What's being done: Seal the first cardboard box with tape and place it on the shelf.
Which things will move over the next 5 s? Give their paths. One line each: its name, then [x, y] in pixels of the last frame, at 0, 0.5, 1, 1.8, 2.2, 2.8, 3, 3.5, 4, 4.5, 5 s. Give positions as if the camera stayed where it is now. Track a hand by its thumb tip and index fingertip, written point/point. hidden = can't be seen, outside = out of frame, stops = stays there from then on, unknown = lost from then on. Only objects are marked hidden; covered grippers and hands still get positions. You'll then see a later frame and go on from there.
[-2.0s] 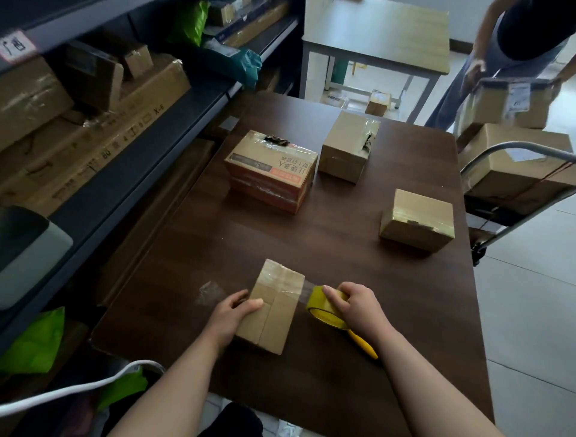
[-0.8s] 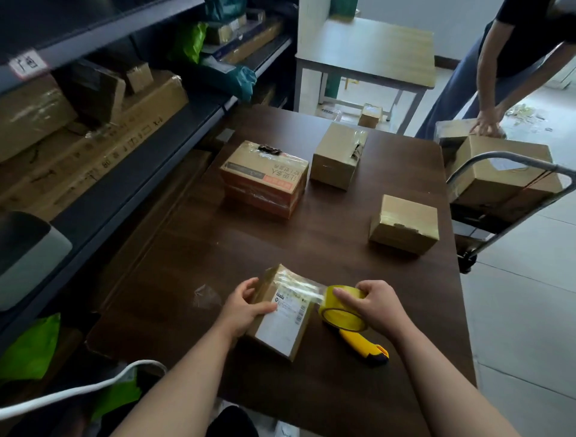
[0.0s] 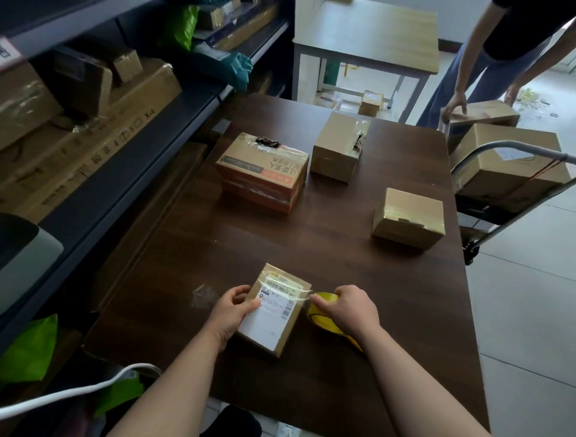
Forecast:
small cardboard box with white label: [273, 309] [279, 303] [274, 297] [266, 303] [269, 292] [286, 301] [270, 303] [264, 302] [255, 299] [266, 281] [271, 274]
yellowish tape roll: [325, 313] [323, 314] [342, 298] [321, 307] [303, 303] [323, 288] [347, 300] [335, 304] [320, 305] [309, 307] [306, 329]
left hand: [261, 300]/[251, 286] [297, 327]/[257, 274] [279, 299]/[242, 266] [262, 300]/[246, 285] [275, 298]/[247, 261] [290, 305]/[255, 268] [266, 301]/[242, 282] [259, 300]/[240, 284] [248, 291]/[236, 286] [270, 287]/[240, 263] [264, 268]/[254, 242]
right hand: [312, 290]/[331, 295] [310, 295]/[330, 302] [330, 277]/[351, 293] [305, 286]/[326, 298] [294, 284]/[313, 294] [312, 276]/[336, 291] [331, 278]/[352, 294] [319, 279]/[336, 289] [303, 280]/[322, 288] [307, 283]/[317, 309] [310, 317]/[310, 335]

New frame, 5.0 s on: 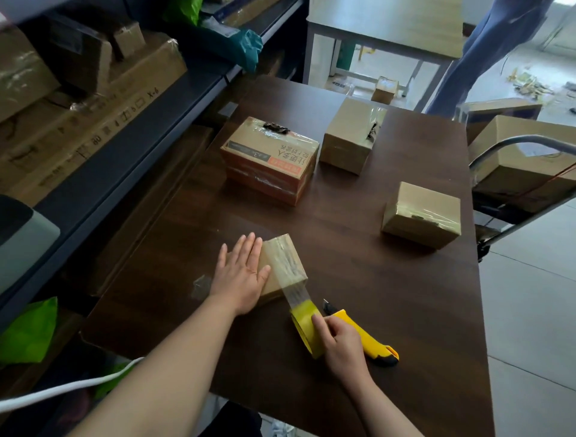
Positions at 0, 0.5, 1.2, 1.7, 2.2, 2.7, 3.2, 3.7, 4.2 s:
small cardboard box with white label: [275, 268] [264, 275] [277, 267] [277, 267] [277, 267] [278, 264] [285, 263] [282, 261] [283, 256]
yellowish tape roll: [309, 328] [314, 342] [308, 343] [298, 337] [287, 333] [280, 341] [236, 311] [195, 256] [209, 205]
yellow utility knife: [363, 336] [363, 336] [356, 331] [353, 306] [354, 312] [383, 329] stops
left hand: [267, 262]/[257, 235] [279, 299]/[266, 292] [303, 314]/[294, 297] [300, 300]/[299, 303] [293, 294]/[292, 298] [279, 302]/[273, 303] [239, 285]/[230, 283] [206, 249]/[201, 226] [259, 238]/[260, 236]
right hand: [313, 316]/[313, 334] [317, 328]/[314, 342] [345, 332]/[355, 315] [341, 302]/[330, 292] [351, 312]/[347, 300] [307, 292]/[304, 263] [324, 282]/[314, 252] [317, 266]/[320, 245] [321, 268]/[321, 257]

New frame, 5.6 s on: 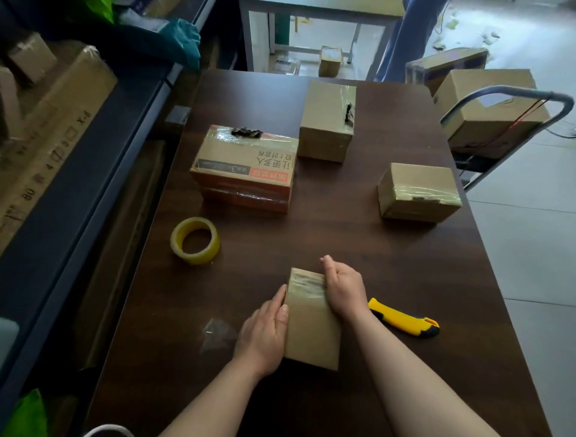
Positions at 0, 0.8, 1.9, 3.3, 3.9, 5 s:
small cardboard box with white label: [312, 318] [308, 319] [307, 301] [306, 301] [315, 312] [277, 258]
left hand: [285, 304]/[283, 281] [285, 264]/[289, 273] [285, 286]/[272, 263] [281, 292]/[267, 267] [311, 264]/[304, 257] [234, 257]/[241, 255]
right hand: [325, 255]/[319, 265] [339, 266]/[334, 264] [344, 288]/[329, 287] [340, 291]/[339, 290] [350, 268]/[358, 267] [299, 240]/[304, 215]

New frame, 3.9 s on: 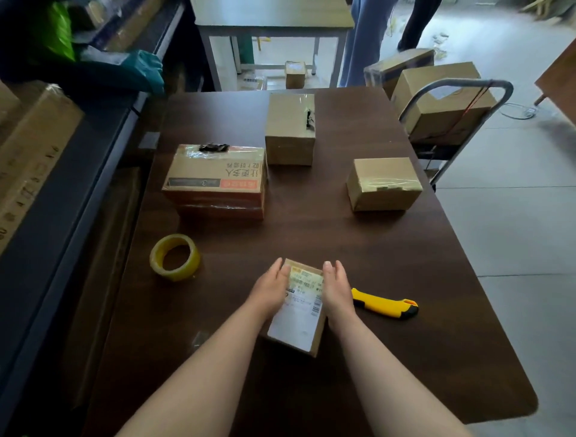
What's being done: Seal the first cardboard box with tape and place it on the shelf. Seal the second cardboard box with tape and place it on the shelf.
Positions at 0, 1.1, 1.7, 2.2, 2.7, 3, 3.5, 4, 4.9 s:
small cardboard box with white label: [298, 307] [246, 253] outside hidden hidden hidden hidden hidden hidden
left hand: [288, 262]/[282, 257] [204, 259]/[213, 259] outside unknown
right hand: [327, 261]/[336, 260] [264, 235]/[269, 213] outside unknown

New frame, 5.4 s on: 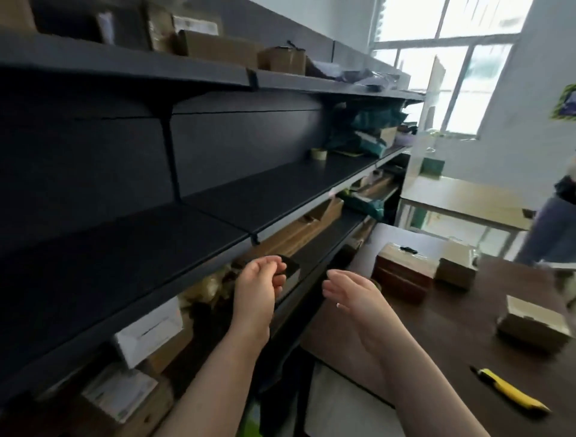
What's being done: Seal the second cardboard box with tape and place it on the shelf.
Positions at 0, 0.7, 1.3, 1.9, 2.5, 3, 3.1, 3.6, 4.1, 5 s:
small plain cardboard box with torn edge: [533, 324] [533, 324] [533, 324] [543, 323] [494, 316] [435, 335] [431, 337] [442, 352] [451, 362] [453, 361]
left hand: [271, 263]/[282, 260] [439, 276]/[449, 278] [496, 285]/[500, 286] [518, 310]/[500, 305] [476, 303]/[462, 303] [427, 322]/[408, 326] [424, 326]/[406, 332] [442, 355]/[421, 323] [447, 345]/[423, 332] [457, 345]/[428, 338]
right hand: [328, 273]/[321, 272] [497, 294]/[490, 298] [560, 318]/[563, 323] [572, 338]/[570, 339] [524, 322]/[521, 319] [457, 335]/[456, 328] [456, 341]/[454, 334] [465, 363]/[455, 351] [470, 349]/[466, 359] [461, 347]/[466, 353]

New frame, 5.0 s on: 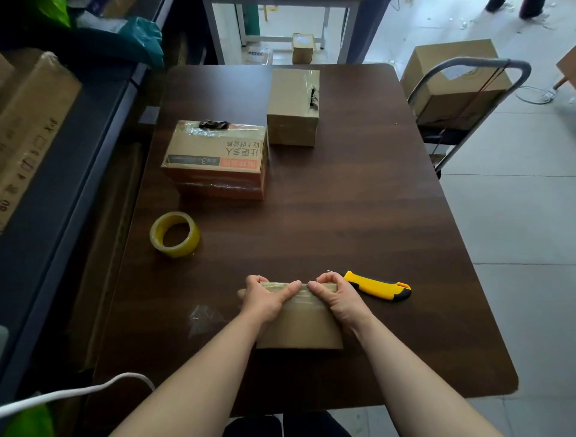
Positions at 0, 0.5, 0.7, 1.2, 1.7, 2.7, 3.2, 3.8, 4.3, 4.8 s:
yellowish tape roll: [175, 234] [175, 234] [175, 234] [175, 234] [175, 235] [247, 251] [283, 252] [300, 257] [306, 268] [305, 270]
left hand: [300, 283]/[267, 280] [298, 283]/[266, 280] [292, 284]/[267, 281] [252, 261]/[237, 254] [189, 254]/[181, 238] [222, 243]/[231, 244] [250, 256]/[248, 259] [255, 254]/[255, 253] [270, 254]/[270, 261] [266, 253]/[274, 257]
right hand: [306, 282]/[314, 284] [303, 285]/[313, 283] [310, 286]/[313, 284] [316, 263]/[313, 256] [274, 237]/[266, 233] [239, 237]/[242, 221] [289, 248]/[293, 230] [325, 238]/[307, 242] [331, 248]/[315, 263] [298, 275]/[312, 265]

